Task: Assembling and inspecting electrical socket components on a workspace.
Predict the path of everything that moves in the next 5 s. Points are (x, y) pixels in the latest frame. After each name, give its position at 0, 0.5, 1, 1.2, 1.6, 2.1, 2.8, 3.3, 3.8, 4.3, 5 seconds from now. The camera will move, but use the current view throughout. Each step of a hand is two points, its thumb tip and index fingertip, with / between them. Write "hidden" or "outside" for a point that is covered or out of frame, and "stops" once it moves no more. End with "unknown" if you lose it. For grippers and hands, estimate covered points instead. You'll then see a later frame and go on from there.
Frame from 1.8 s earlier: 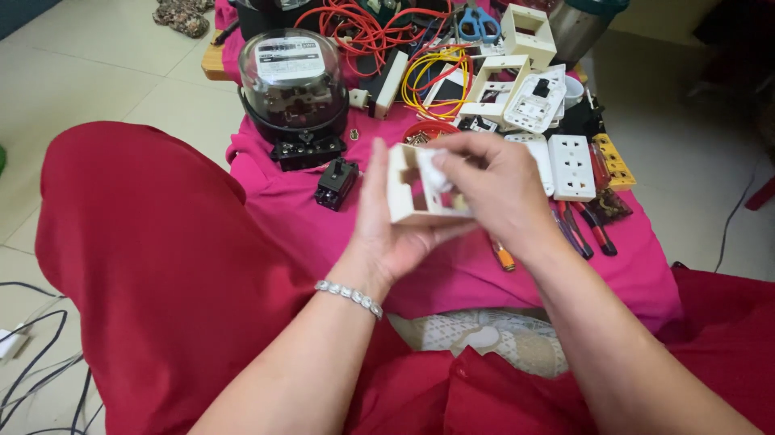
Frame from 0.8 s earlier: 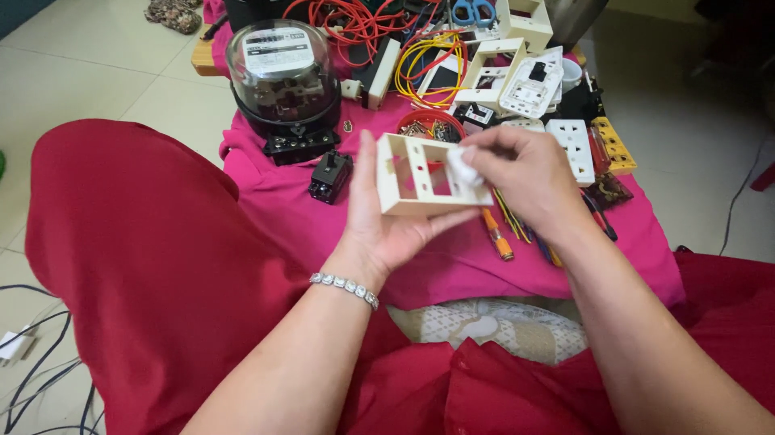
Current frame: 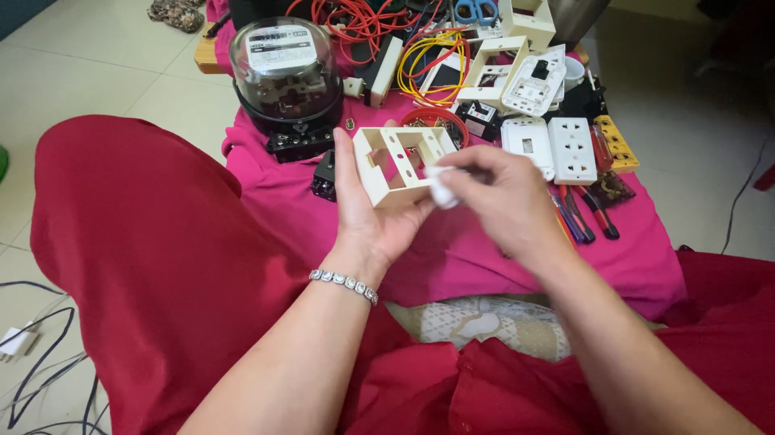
cream plastic socket mounting box: (403, 164) (404, 163) (439, 178) (415, 164) (431, 170) (439, 180) (430, 182) (435, 182) (433, 183) (425, 150) (451, 165)
white cotton wad: (441, 187) (464, 181) (475, 155) (462, 191) (479, 161) (477, 166) (466, 192) (471, 194) (470, 196) (463, 212) (475, 171)
left hand: (335, 122)/(388, 123) (327, 120)/(385, 121) (373, 119)/(435, 123) (348, 116)/(410, 115) (367, 115)/(425, 116) (392, 123)/(434, 120) (398, 131)/(431, 131) (401, 127)/(434, 129) (389, 127)/(421, 127) (421, 128)/(413, 127) (467, 204)/(428, 134)
right hand: (443, 182)/(440, 165) (464, 178)/(461, 162) (475, 152)/(473, 136) (467, 181)/(463, 162) (484, 154)/(489, 138) (469, 164)/(481, 155) (463, 194)/(475, 180) (461, 194)/(471, 185) (460, 199)/(466, 203) (452, 201)/(450, 213) (478, 158)/(474, 148)

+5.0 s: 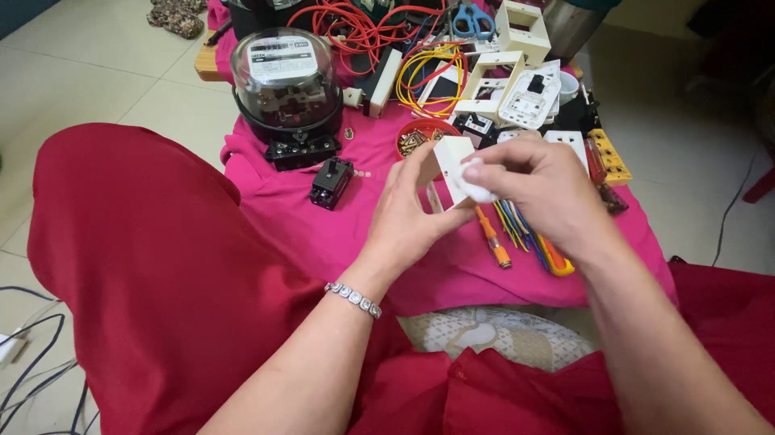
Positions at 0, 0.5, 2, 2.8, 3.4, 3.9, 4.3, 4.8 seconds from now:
cream plastic socket mounting box: (453, 175) (455, 178) (465, 194) (460, 192) (441, 182) stops
white cotton wad: (477, 181) (478, 174) (505, 148) (476, 169) (458, 146) (470, 155) (464, 146) (504, 150)
left hand: (469, 214)/(430, 144) (475, 222)/(439, 148) (468, 177)/(455, 149) (472, 180)/(452, 157) (434, 156)/(421, 146) (434, 152)/(418, 141) (439, 156)/(421, 143) (382, 146)/(401, 160)
right hand: (481, 169)/(476, 159) (469, 164)/(473, 152) (507, 131)/(501, 125) (471, 145)/(467, 138) (456, 164)/(457, 129) (483, 163)/(467, 142) (469, 158)/(465, 139) (512, 141)/(513, 125)

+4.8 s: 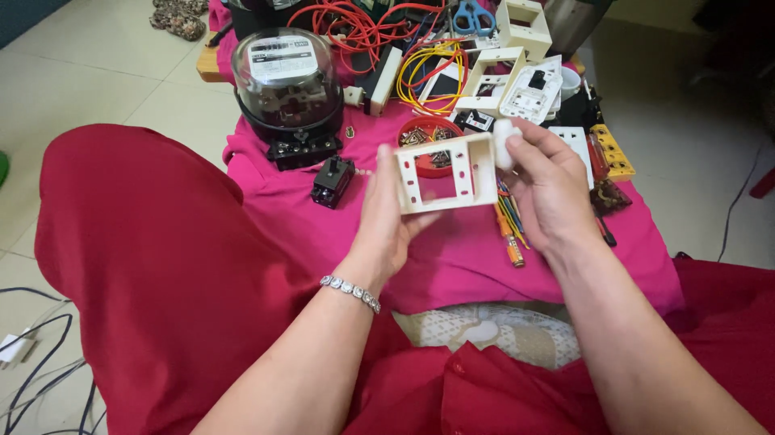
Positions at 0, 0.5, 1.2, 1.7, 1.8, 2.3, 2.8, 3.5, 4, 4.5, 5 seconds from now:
cream plastic socket mounting box: (446, 174) (419, 167) (441, 182) (435, 187) (423, 180) (428, 187) (429, 181) (419, 188) (429, 189) (421, 184) (414, 170)
white cotton wad: (504, 144) (467, 160) (490, 152) (464, 170) (446, 196) (429, 162) (430, 205) (465, 209) (461, 192) (430, 161) (445, 161)
left hand: (381, 141)/(400, 156) (373, 166)/(396, 178) (379, 164)/(393, 176) (396, 157)/(389, 152) (394, 155)/(384, 149) (407, 160)/(397, 153) (396, 161)/(391, 157) (375, 157)/(373, 160) (391, 158)/(387, 156) (393, 163)/(395, 165) (390, 142)/(384, 142)
right hand: (511, 135)/(513, 119) (478, 165)/(480, 141) (487, 152)/(489, 130) (455, 183)/(455, 162) (446, 201)/(444, 179) (429, 170)/(430, 154) (421, 210)/(422, 196) (451, 216)/(452, 204) (455, 195)/(456, 182) (422, 168)/(421, 155) (445, 159)/(441, 149)

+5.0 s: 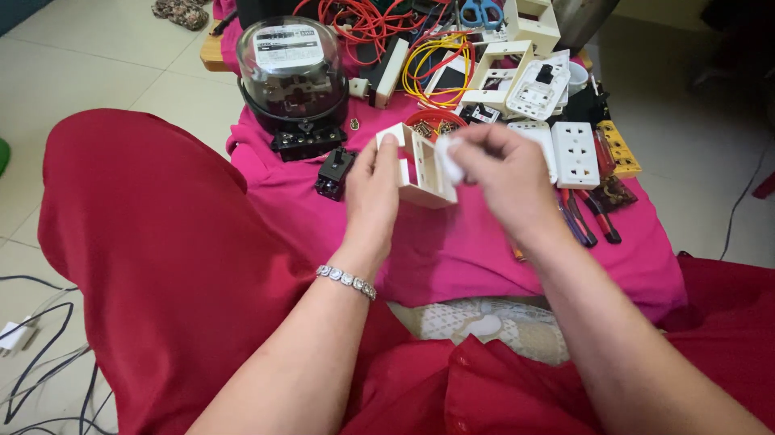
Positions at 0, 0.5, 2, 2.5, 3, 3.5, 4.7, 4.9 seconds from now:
cream plastic socket mounting box: (418, 166) (454, 159) (450, 159) (442, 159) (430, 176) (430, 178) (450, 175) (455, 180)
white cotton wad: (449, 157) (456, 128) (466, 127) (456, 124) (464, 171) (469, 167) (475, 141) (463, 134)
left hand: (394, 137)/(387, 138) (471, 192)/(430, 126) (470, 192)/(434, 120) (466, 192)/(426, 127) (460, 191)/(421, 129) (464, 193)/(424, 129) (468, 206)/(439, 130) (461, 202)/(435, 126)
right hand: (449, 154)/(445, 144) (457, 126)/(456, 114) (464, 133)/(465, 121) (458, 126)/(459, 112) (456, 180)/(450, 167) (456, 175)/(454, 160) (475, 140)/(474, 131) (468, 130)/(464, 118)

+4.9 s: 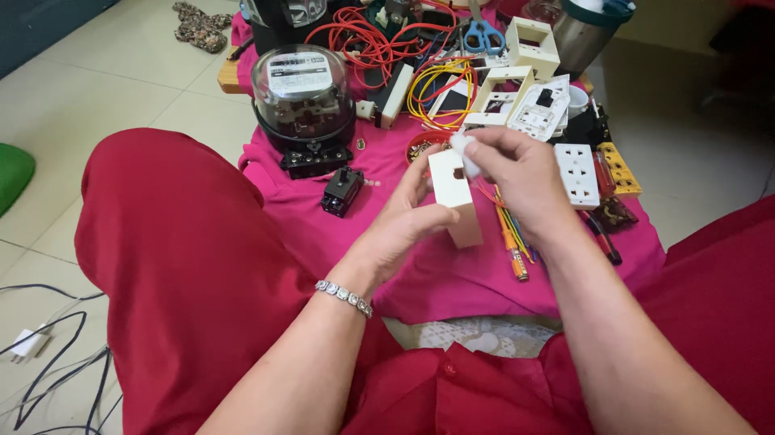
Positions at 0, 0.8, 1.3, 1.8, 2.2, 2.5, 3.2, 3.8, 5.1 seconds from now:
cream plastic socket mounting box: (455, 195) (437, 211) (428, 209) (428, 184) (450, 205) (444, 208) (459, 203) (376, 130) (365, 125)
white cotton wad: (464, 151) (437, 175) (439, 189) (493, 155) (476, 178) (453, 179) (500, 180) (532, 177) (534, 193)
white faceplate with one rectangular slot: hidden (529, 168) (529, 168) (529, 168) (529, 168) (529, 168) (529, 168) (529, 168) (513, 152)
left hand: (461, 216)/(437, 143) (393, 164)/(411, 175) (386, 163)/(403, 172) (400, 151)/(393, 152) (452, 222)/(440, 185) (447, 224)/(437, 193) (447, 221)/(439, 189) (410, 164)/(389, 143) (398, 163)/(394, 124)
right hand: (469, 148)/(465, 136) (435, 180)/(432, 167) (424, 194)/(423, 181) (491, 146)/(492, 141) (464, 179)/(468, 173) (450, 181)/(451, 173) (497, 177)/(503, 174) (533, 168)/(533, 166) (527, 165)/(537, 199)

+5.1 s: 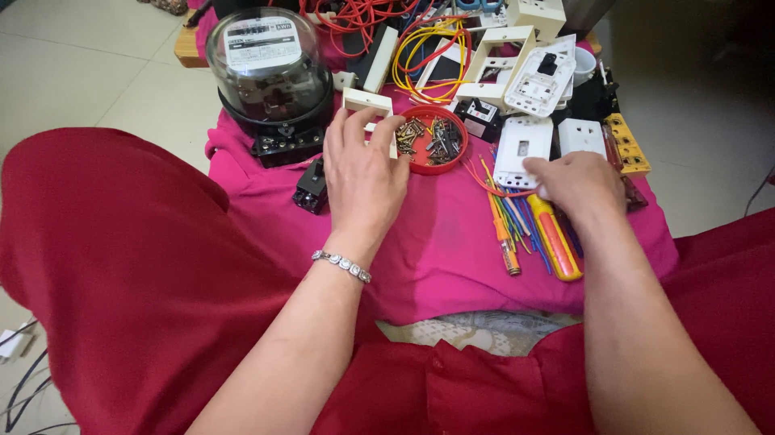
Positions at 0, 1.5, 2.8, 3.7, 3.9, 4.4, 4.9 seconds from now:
cream plastic socket mounting box: (368, 118) (385, 147) stops
white cotton wad: (541, 188) (528, 200) (463, 169) (474, 164) (463, 161) (472, 155) (465, 164)
white faceplate with one rectangular slot: (523, 150) (457, 159) (448, 203) (444, 197) (443, 194) (454, 204) (451, 213)
white plate with black switch module: (540, 79) (533, 123) (481, 204) (481, 204) (481, 204) (481, 204) hidden
left hand: (402, 158)/(399, 117) (427, 167)/(427, 171) (455, 211)/(453, 181) (450, 206)/(451, 179) (449, 208)/(453, 182) (453, 206)/(451, 180) (457, 215)/(452, 171)
right hand: (534, 160)/(544, 195) (501, 168)/(508, 175) (469, 163)/(471, 152) (465, 171)/(470, 152) (466, 163)/(472, 153) (470, 160)/(477, 144) (457, 168)/(453, 149)

